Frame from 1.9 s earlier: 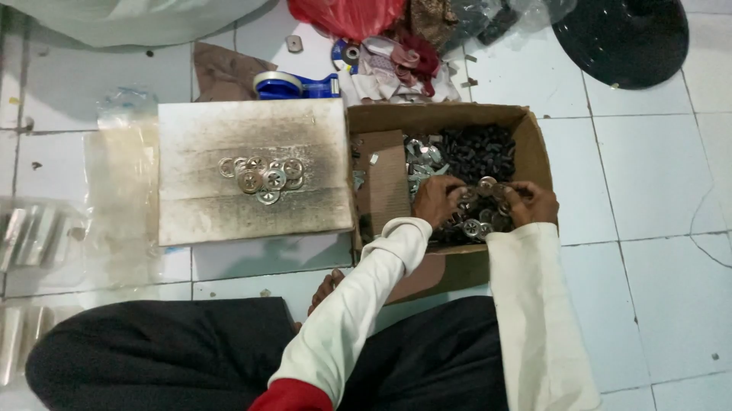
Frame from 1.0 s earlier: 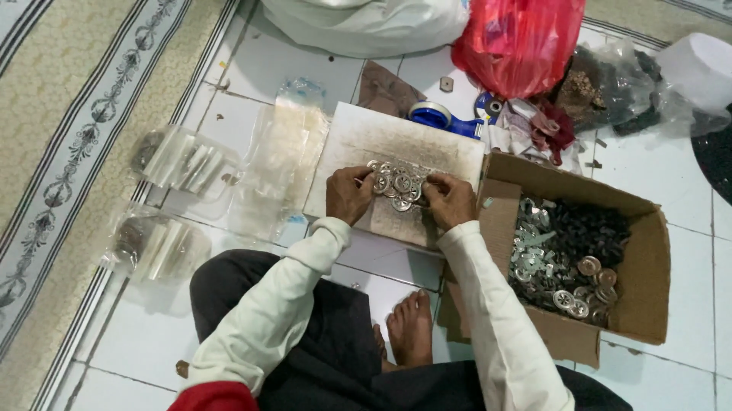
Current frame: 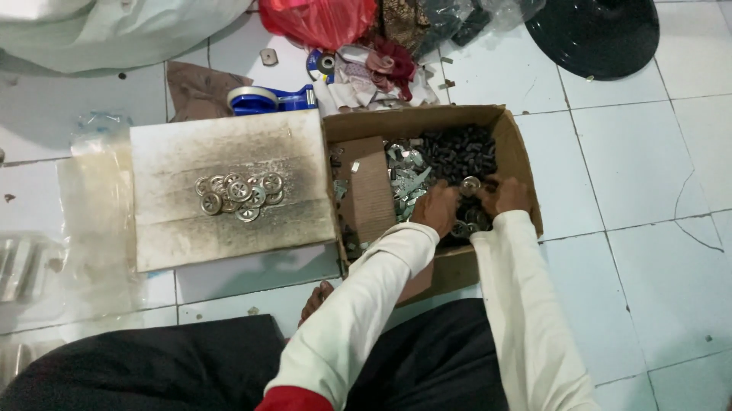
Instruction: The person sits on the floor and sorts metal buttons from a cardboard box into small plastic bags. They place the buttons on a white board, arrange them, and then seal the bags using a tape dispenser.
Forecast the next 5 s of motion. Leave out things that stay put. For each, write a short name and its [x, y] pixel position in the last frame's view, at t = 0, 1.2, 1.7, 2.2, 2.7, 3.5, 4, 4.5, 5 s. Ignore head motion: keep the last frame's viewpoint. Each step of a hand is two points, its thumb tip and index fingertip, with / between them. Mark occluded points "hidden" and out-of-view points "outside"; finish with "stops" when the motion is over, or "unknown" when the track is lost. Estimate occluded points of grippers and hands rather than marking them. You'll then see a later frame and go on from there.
small clear plastic bag: hidden hidden hidden hidden hidden hidden [112, 208] [184, 194] [211, 208]
round metal button: hidden [455, 193] [401, 186] [242, 192] hidden hidden hidden hidden hidden
round metal button: [470, 185] [480, 181] [450, 166] [272, 191] hidden hidden hidden hidden hidden
left hand: [448, 193]/[454, 186] [458, 186]/[453, 183] [394, 182]/[395, 178] [235, 190]/[234, 183] [220, 208]/[210, 198] [150, 242]/[143, 239] [128, 229]/[132, 227] [122, 212]/[129, 180] [150, 225]/[154, 196]
right hand: [480, 192]/[491, 186] [482, 182]/[488, 182] [448, 166]/[458, 162] [283, 186]/[287, 177] [291, 202]/[299, 193] [290, 232]/[292, 226] [287, 231]/[293, 224] [240, 180]/[218, 217] [228, 185]/[225, 160]

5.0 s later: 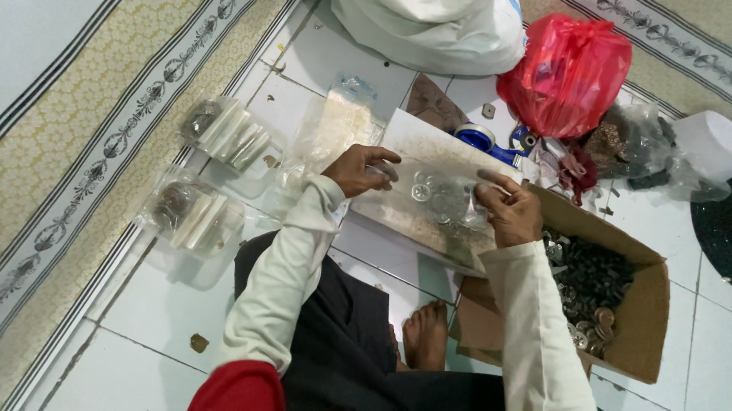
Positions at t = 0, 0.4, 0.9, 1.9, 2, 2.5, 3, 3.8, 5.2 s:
small clear plastic bag: [444, 196] [439, 180] [425, 187] [411, 186] [413, 188] [409, 198] [405, 197] [399, 197] [390, 172]
round metal button: hidden hidden hidden hidden hidden hidden [473, 211] [488, 212] [384, 173]
left hand: [388, 180]/[401, 162] [371, 133]/[372, 132] [426, 161]/[413, 158] [409, 166]/[411, 162] [412, 169]/[416, 167] [415, 171]/[416, 172] [417, 173]/[418, 171] [416, 173]/[417, 171] [421, 182]/[423, 180]
right hand: [477, 190]/[482, 172] [495, 175]/[505, 170] [430, 158]/[439, 166] [421, 177]/[418, 172] [425, 177]/[428, 167] [464, 184]/[464, 172] [458, 215]/[473, 196] [484, 213]/[493, 206] [455, 222]/[469, 205]

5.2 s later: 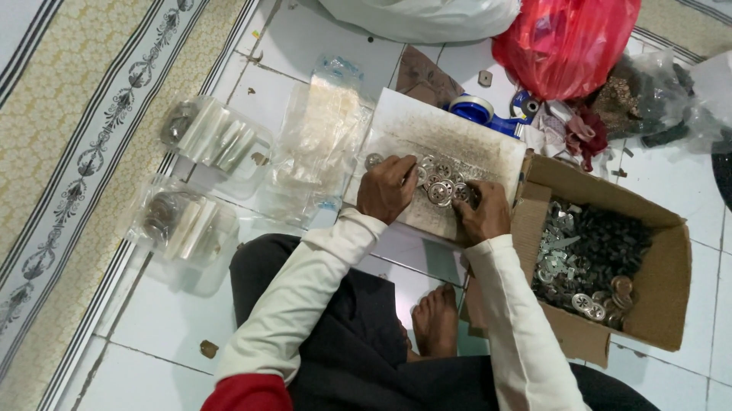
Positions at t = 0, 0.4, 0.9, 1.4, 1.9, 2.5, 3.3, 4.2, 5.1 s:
round metal button: [467, 194] [478, 190] [438, 177] hidden hidden hidden hidden hidden hidden
round metal button: hidden hidden hidden hidden [452, 190] [426, 180] hidden hidden hidden
right hand: [455, 204]/[469, 184] [469, 195]/[482, 187] [429, 182]/[448, 175] [458, 178]/[458, 165] [444, 200]/[459, 184] [423, 183]/[429, 173] [450, 193]/[457, 171] [450, 190]/[461, 177] [407, 178]/[408, 176]

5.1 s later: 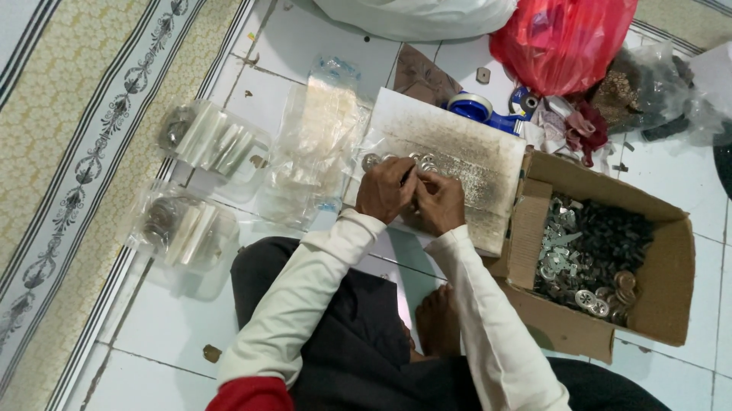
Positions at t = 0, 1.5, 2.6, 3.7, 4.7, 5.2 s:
round metal button: hidden hidden hidden [457, 184] [424, 182] hidden
left hand: [417, 170]/[415, 165] [409, 163]/[408, 163] [415, 176]/[412, 180] [408, 170]/[407, 169] [417, 173]/[415, 167] [410, 167]/[406, 168]
right hand: [406, 177]/[406, 175] [424, 206]/[430, 182] [418, 183]/[416, 173] [454, 188]/[464, 182] [414, 186]/[426, 180] [434, 181]/[428, 171]

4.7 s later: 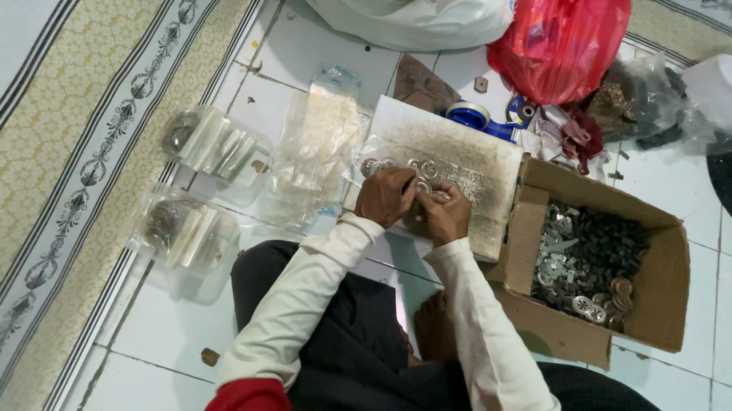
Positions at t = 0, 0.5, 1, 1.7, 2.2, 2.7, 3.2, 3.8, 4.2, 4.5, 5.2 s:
small clear plastic bag: [376, 161] [374, 161] [371, 158] [369, 156] [374, 161] [368, 158] [368, 157] [372, 161] [375, 164] [427, 184] [511, 215]
round metal button: hidden hidden [452, 189] [442, 176] hidden hidden hidden hidden hidden hidden hidden
left hand: [417, 179]/[415, 172] [410, 172]/[406, 173] [399, 166]/[399, 167] [399, 165]/[398, 169] [409, 172]/[407, 171] [397, 158]/[397, 161] [399, 162]/[399, 162] [410, 174]/[410, 173] [410, 167]/[410, 167] [427, 151]/[429, 152] [509, 210]/[555, 188]
right hand: [414, 191]/[426, 186] [434, 187]/[428, 177] [446, 197]/[461, 185] [439, 180]/[446, 165] [406, 188]/[422, 181] [434, 168]/[435, 148] [414, 185]/[429, 172] [411, 182]/[423, 181] [408, 207]/[406, 186] [441, 183]/[439, 178] [557, 208]/[542, 204]

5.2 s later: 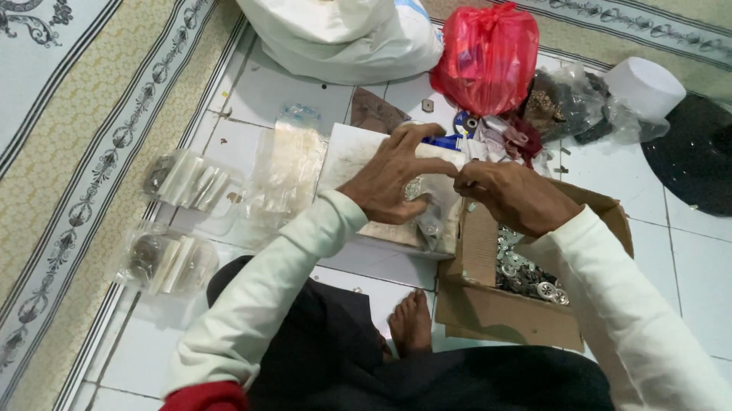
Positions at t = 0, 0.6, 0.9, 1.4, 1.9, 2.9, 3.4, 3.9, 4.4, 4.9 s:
small clear plastic bag: [435, 200] [442, 193] [427, 192] [438, 190] [427, 185] [398, 201] [397, 204] [398, 206] [399, 202] [398, 191]
left hand: [430, 195]/[459, 170] [434, 180]/[423, 178] [414, 179]/[410, 176] [424, 179]/[419, 171] [415, 150]/[431, 119] [384, 246]/[381, 246] [382, 257]/[380, 247] [364, 242]/[391, 208] [377, 237]/[376, 234] [376, 217]/[373, 204]
right hand: [469, 189]/[458, 187] [478, 194]/[476, 191] [462, 197]/[462, 192] [476, 196]/[477, 190] [467, 153]/[464, 124] [421, 222]/[420, 203] [411, 264]/[399, 213] [421, 254]/[397, 204] [419, 246]/[404, 231] [415, 220]/[425, 198]

